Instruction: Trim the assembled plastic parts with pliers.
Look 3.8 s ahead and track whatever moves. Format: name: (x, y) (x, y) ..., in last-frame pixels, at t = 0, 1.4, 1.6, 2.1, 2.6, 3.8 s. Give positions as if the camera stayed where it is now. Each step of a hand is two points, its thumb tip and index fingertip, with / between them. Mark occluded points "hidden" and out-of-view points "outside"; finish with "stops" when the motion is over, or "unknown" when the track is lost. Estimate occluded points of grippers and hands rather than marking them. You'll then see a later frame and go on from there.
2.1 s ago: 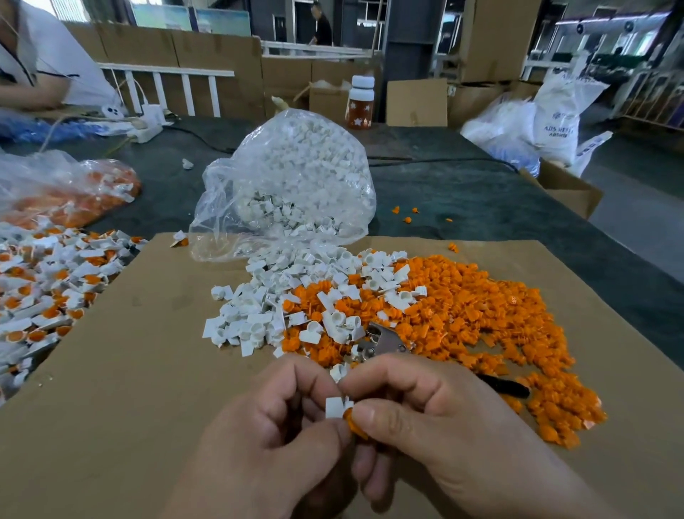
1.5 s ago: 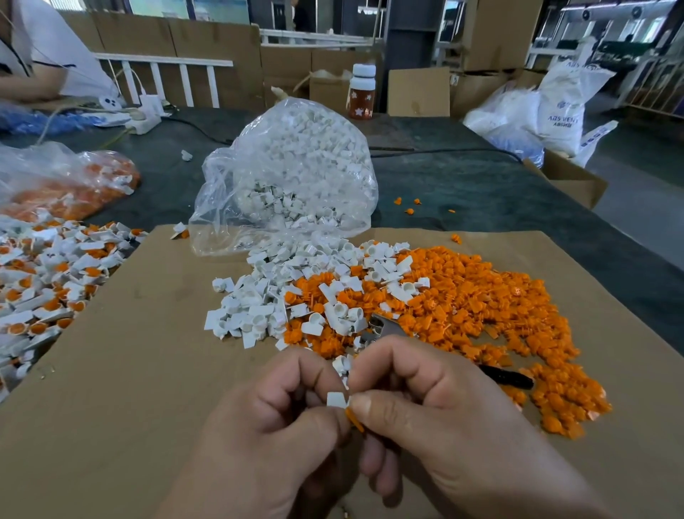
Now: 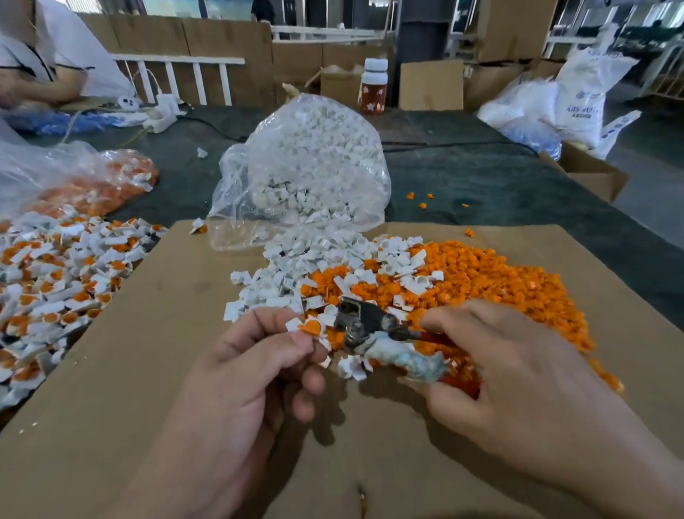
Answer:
pliers with taped red and black handles: (398, 348) (393, 362) (394, 363) (392, 368) (394, 374) (375, 345)
white plastic part: (298, 325) (306, 328) (311, 331) (317, 332) (319, 337) (345, 364)
orange plastic part: (311, 326) (320, 333) (326, 333) (331, 337) (331, 343) (357, 367)
left hand: (326, 359)/(313, 335) (344, 366)/(316, 348) (347, 368)/(318, 353) (351, 364)/(326, 355) (322, 353)/(328, 359) (343, 367)/(345, 370)
right hand: (430, 383)/(413, 330) (416, 397)/(399, 351) (418, 401)/(399, 352) (406, 412)/(378, 351) (409, 425)/(399, 382) (358, 375)/(375, 371)

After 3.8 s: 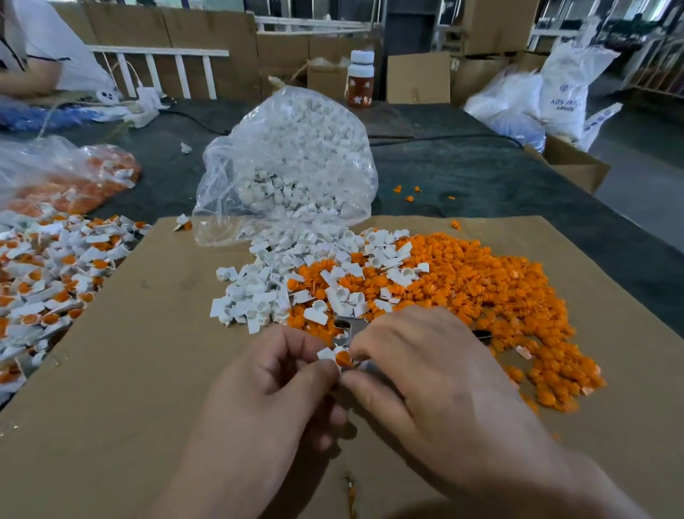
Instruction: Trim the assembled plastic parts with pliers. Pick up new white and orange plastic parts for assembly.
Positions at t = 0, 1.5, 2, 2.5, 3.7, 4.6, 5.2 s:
pliers with taped red and black handles: (359, 336) (385, 352) stops
white plastic part: (331, 355) (354, 378) (273, 310) hidden hidden hidden hidden
orange plastic part: (343, 358) hidden (285, 307) hidden hidden hidden hidden
left hand: (329, 359)/(331, 362) (352, 390)/(349, 371) (274, 325)/(278, 341) (235, 293)/(247, 293) (346, 378)/(353, 362) (351, 375)/(348, 363) (342, 371)/(347, 369)
right hand: (343, 365)/(360, 362) (350, 358)/(371, 415) (361, 376)/(384, 390) (367, 376)/(389, 373) (493, 412)/(514, 417) (513, 413)/(507, 404) (493, 390)/(523, 409)

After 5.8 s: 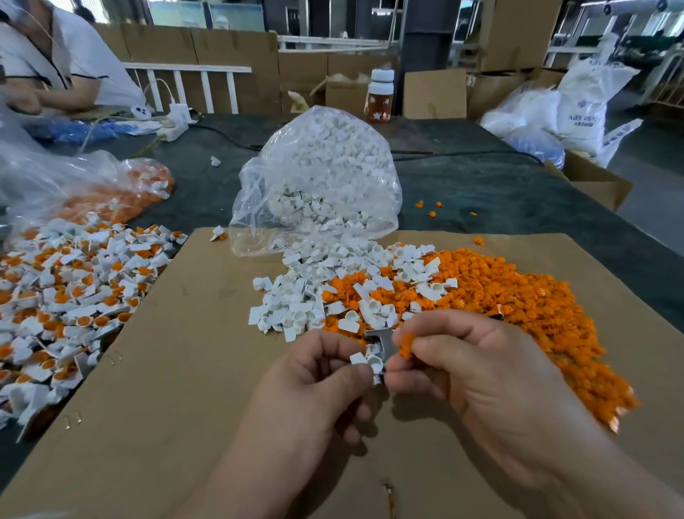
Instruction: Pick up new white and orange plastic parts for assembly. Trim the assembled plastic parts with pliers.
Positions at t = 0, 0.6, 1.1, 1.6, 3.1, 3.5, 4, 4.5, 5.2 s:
pliers with taped red and black handles: (384, 341) (384, 341) (384, 341) (384, 341) (384, 341) (425, 366) (420, 374) (443, 325) (417, 369)
white plastic part: (367, 362) (365, 360) (368, 365) (375, 367) (388, 394) (359, 361) (348, 348) (326, 332) (341, 336)
orange plastic part: (406, 345) (387, 368) (384, 367) (388, 374) (404, 405) (371, 366) (360, 351) (339, 336) (355, 341)
left hand: (370, 369)/(372, 369) (369, 359)/(372, 368) (380, 382)/(381, 368) (377, 382)/(383, 379) (414, 434)/(394, 405) (366, 379)/(370, 378) (378, 398)/(362, 362) (342, 355)/(339, 344) (346, 353)/(350, 342)
right hand: (410, 343)/(396, 336) (393, 373)/(385, 365) (390, 372)/(388, 374) (390, 380)/(387, 383) (396, 388)/(384, 367) (440, 377)/(427, 300) (437, 387)/(415, 327) (436, 359)/(442, 322) (445, 396)/(404, 338)

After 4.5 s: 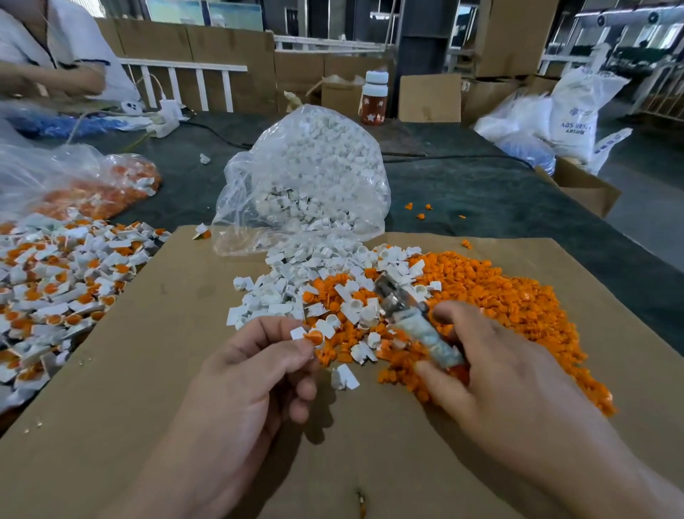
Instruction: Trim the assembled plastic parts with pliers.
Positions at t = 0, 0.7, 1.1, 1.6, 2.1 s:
pliers with taped red and black handles: (421, 327) (395, 372) (397, 373) (397, 372) (396, 378)
white plastic part: (300, 334) (315, 338) (315, 339) (317, 341) (322, 345)
orange plastic part: (313, 338) (329, 343) (330, 346) (332, 348) (336, 354)
left hand: (315, 358)/(313, 346) (319, 356)/(324, 344) (325, 360)/(324, 350) (325, 364)/(321, 348) (329, 367)/(326, 346)
right hand: (411, 363)/(419, 324) (418, 401)/(381, 341) (427, 408)/(380, 334) (420, 402)/(384, 335) (411, 407)/(381, 326)

